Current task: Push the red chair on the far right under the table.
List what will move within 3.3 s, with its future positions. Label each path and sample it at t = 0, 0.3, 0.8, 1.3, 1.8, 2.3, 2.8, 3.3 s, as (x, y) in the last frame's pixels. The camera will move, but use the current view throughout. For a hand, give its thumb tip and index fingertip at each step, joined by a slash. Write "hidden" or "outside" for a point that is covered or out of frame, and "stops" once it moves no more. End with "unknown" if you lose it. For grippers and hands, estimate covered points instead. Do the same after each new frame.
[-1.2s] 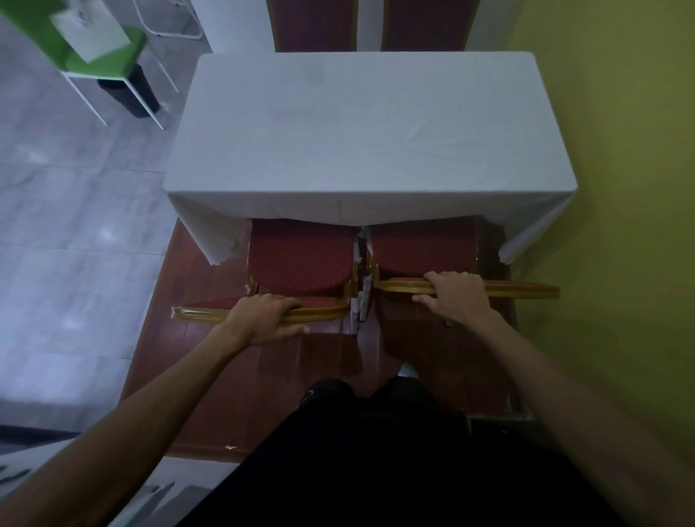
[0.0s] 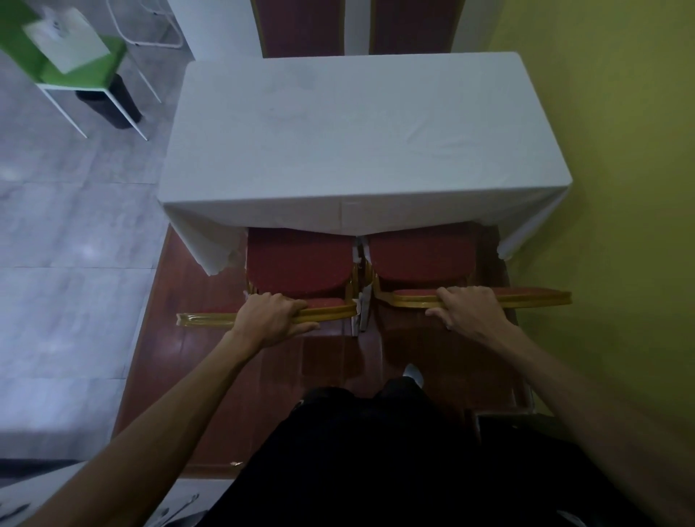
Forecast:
left hand: (319, 320)/(304, 304) (318, 318)/(305, 302) (313, 315)/(301, 297) (311, 308)/(298, 293) (312, 308)/(301, 292) (312, 309)/(292, 299) (313, 310)/(292, 299) (316, 310)/(296, 291)

